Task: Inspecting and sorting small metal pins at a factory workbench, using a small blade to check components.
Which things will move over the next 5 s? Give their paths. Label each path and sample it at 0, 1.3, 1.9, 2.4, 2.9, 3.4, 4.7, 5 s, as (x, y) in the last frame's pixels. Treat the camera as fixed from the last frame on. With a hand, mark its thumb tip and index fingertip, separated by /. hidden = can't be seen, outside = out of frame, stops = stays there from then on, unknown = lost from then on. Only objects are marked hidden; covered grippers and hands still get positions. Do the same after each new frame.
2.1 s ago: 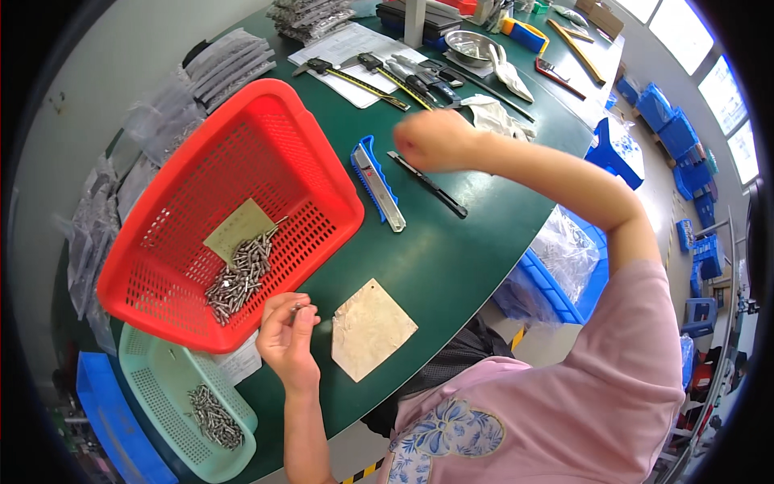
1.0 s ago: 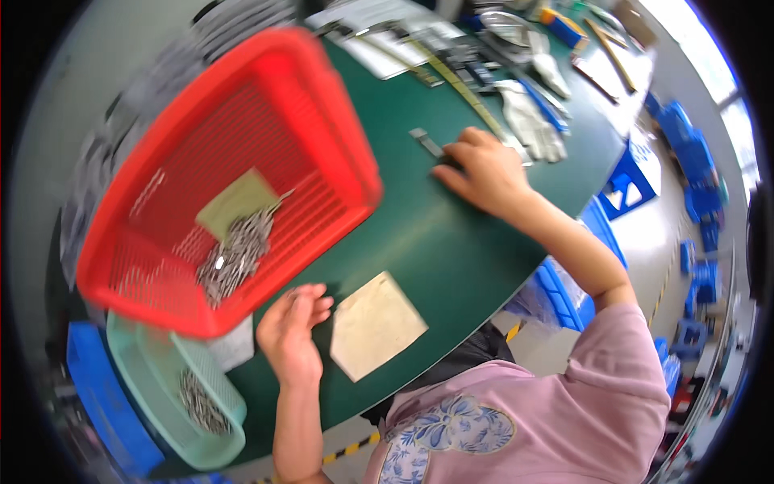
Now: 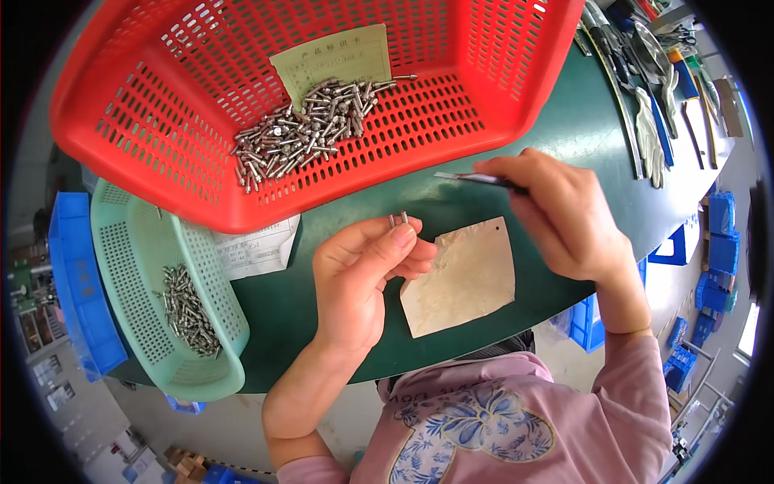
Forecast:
slim black utility knife: (498, 181) (464, 218) (464, 219) (466, 219) (473, 218) (468, 222) (460, 194) (459, 192)
left hand: (396, 231)/(414, 221) (396, 235)/(406, 236) (395, 235)/(406, 238) (400, 238)/(409, 235) (401, 240)/(409, 240) (403, 241)/(406, 238) (382, 233)/(415, 224) (380, 235)/(419, 224)
right hand: (517, 198)/(496, 166) (500, 219)/(483, 192) (498, 220)/(482, 192) (506, 223)/(481, 188) (502, 223)/(485, 194) (505, 225)/(481, 194) (488, 203)/(486, 182) (487, 200)/(486, 183)

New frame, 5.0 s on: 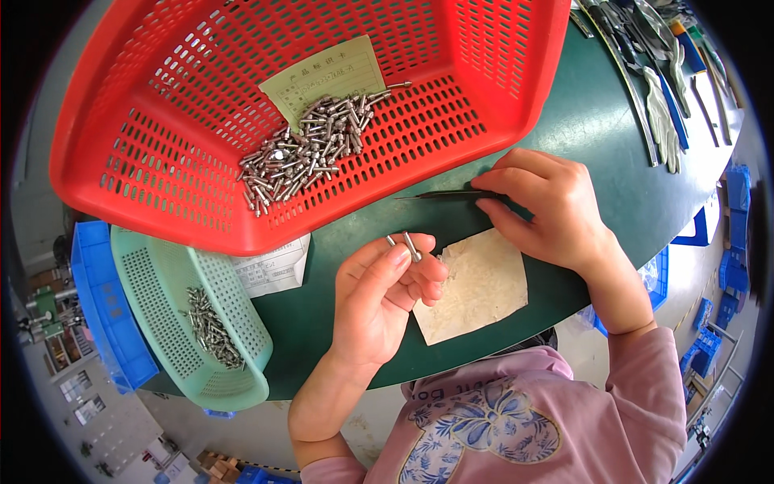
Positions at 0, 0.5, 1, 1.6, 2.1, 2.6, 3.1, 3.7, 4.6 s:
slim black utility knife: (466, 195) (471, 234) (466, 230) (469, 225) (474, 223) (463, 229) (466, 239) (466, 233) (467, 213)
pair of small metal pins: (403, 246) (402, 256) (399, 258) (396, 253) (397, 253) (391, 257) (390, 261) (392, 268) (391, 261)
left hand: (385, 250)/(422, 236) (389, 261)/(419, 253) (390, 261)/(415, 271) (387, 259)/(405, 271) (389, 255)/(406, 266) (391, 264)/(401, 277) (385, 269)/(382, 292) (389, 279)/(386, 300) (381, 267)/(403, 294)
right hand: (493, 203)/(490, 186) (510, 224)/(504, 205) (504, 218)/(499, 199) (509, 201)/(514, 187) (508, 211)/(507, 193) (496, 216)/(495, 197) (494, 232)/(491, 210) (493, 229)/(492, 208) (496, 215)/(498, 195)

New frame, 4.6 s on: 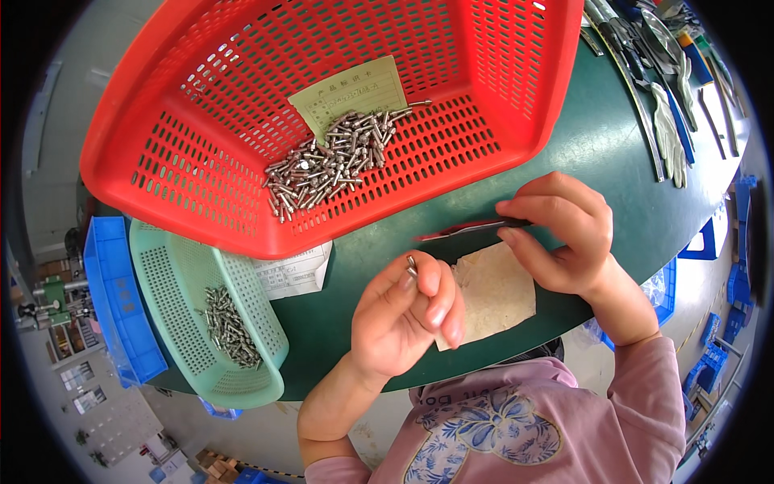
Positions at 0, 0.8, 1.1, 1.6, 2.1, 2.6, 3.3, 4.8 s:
slim black utility knife: (481, 225) (489, 238) (488, 240) (490, 236) (497, 197) (528, 181) stops
pair of small metal pins: (411, 266) (414, 264) (414, 268) (414, 269) (221, 345) hidden hidden hidden
left hand: (401, 272)/(421, 297) (411, 275)/(417, 265) (417, 280)/(413, 273) (425, 273)/(413, 284) (234, 328)/(216, 330) (357, 236)/(329, 221) (387, 211)/(377, 215) (407, 262)/(439, 257)
right hand: (509, 227)/(511, 208) (517, 232)/(516, 211) (518, 235)/(516, 212) (522, 232)/(518, 208) (518, 205)/(517, 191) (402, 154)/(398, 133) (423, 134)/(416, 125) (435, 273)/(428, 241)

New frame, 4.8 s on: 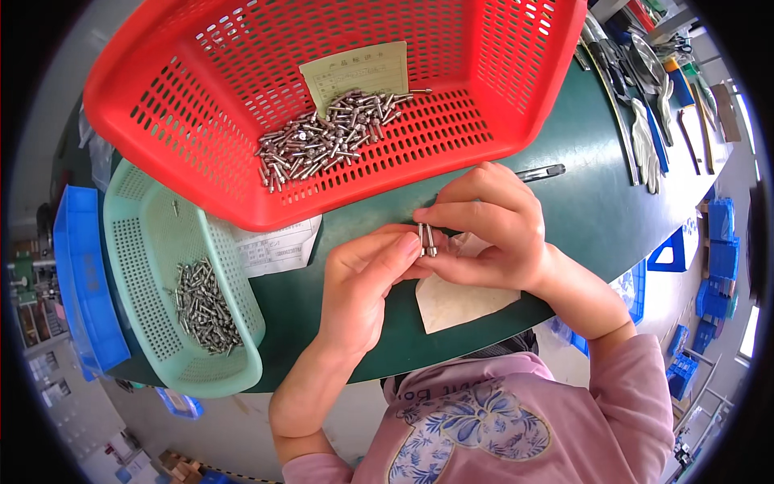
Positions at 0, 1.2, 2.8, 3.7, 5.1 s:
pair of small metal pins: (427, 240) (427, 248) (431, 256) (449, 283) hidden
left hand: (401, 238)/(431, 237) (395, 246)/(428, 246) (433, 275)/(437, 253) (426, 265)/(448, 254) (410, 219)/(397, 201)
right hand: (426, 253)/(426, 215) (425, 266)/(426, 224) (430, 254)/(429, 224) (437, 241)/(434, 201) (422, 103)/(427, 95)

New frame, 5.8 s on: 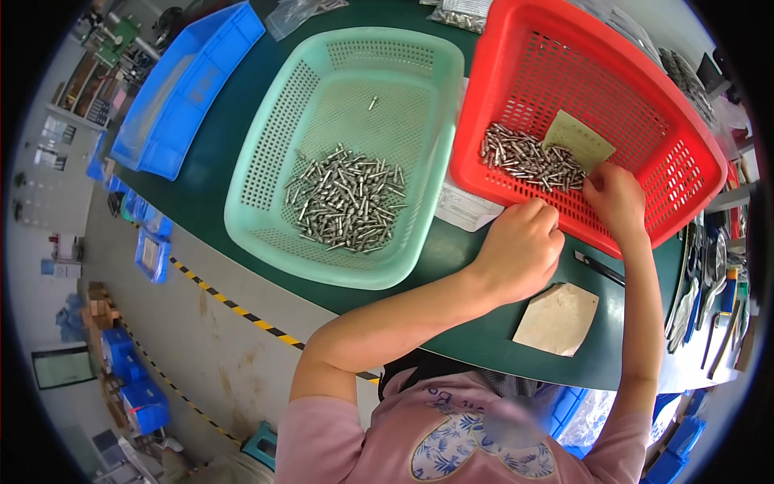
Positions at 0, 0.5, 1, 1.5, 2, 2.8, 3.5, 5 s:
pair of small metal pins: hidden hidden hidden hidden (561, 263) (557, 270) (563, 280) (556, 282)
left hand: (550, 250)/(547, 245) (549, 246)/(545, 244) (546, 240)/(547, 235) (554, 272)/(542, 275) (558, 268)/(556, 260) (549, 263)/(551, 274) (554, 261)/(559, 278) (550, 278)/(548, 286)
right hand: (589, 181)/(596, 184) (589, 180)/(595, 180) (585, 181)/(591, 182) (562, 280)/(571, 272) (557, 279)/(568, 266) (549, 281)/(573, 253) (547, 293)/(572, 260) (550, 288)/(571, 263)

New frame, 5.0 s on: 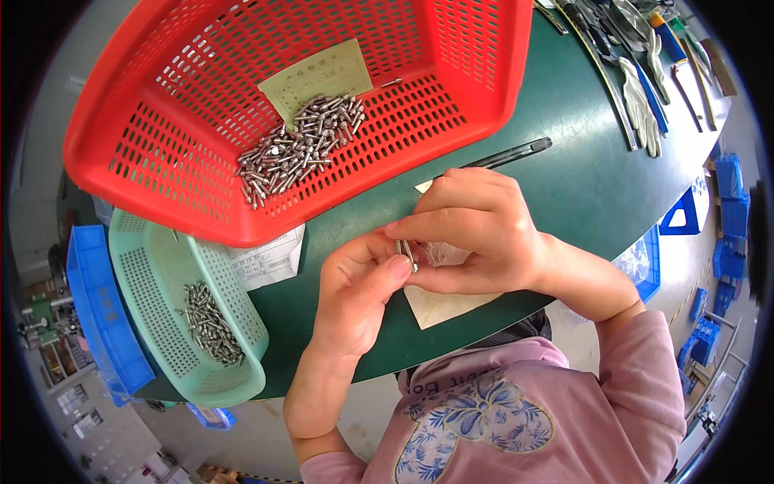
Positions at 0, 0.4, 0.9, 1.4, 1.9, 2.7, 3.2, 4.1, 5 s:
pair of small metal pins: (406, 254) (408, 254) (410, 262) (416, 277) (428, 286) hidden hidden hidden hidden
small metal pins: hidden hidden hidden hidden hidden hidden hidden (319, 214) (378, 207)
left hand: (395, 257)/(404, 262) (405, 269)/(408, 262) (414, 283)/(414, 264) (414, 276)/(412, 256) (409, 272)/(423, 263) (211, 312)/(182, 298) (337, 216)/(330, 200) (290, 216)/(310, 200) (354, 222)/(364, 209)
right hand: (411, 260)/(399, 228) (413, 261)/(399, 231) (410, 262)/(402, 232) (418, 251)/(394, 200) (417, 250)/(396, 206) (404, 88)/(401, 84) (378, 126)/(378, 117) (345, 214)/(336, 203) (405, 218)/(408, 206)

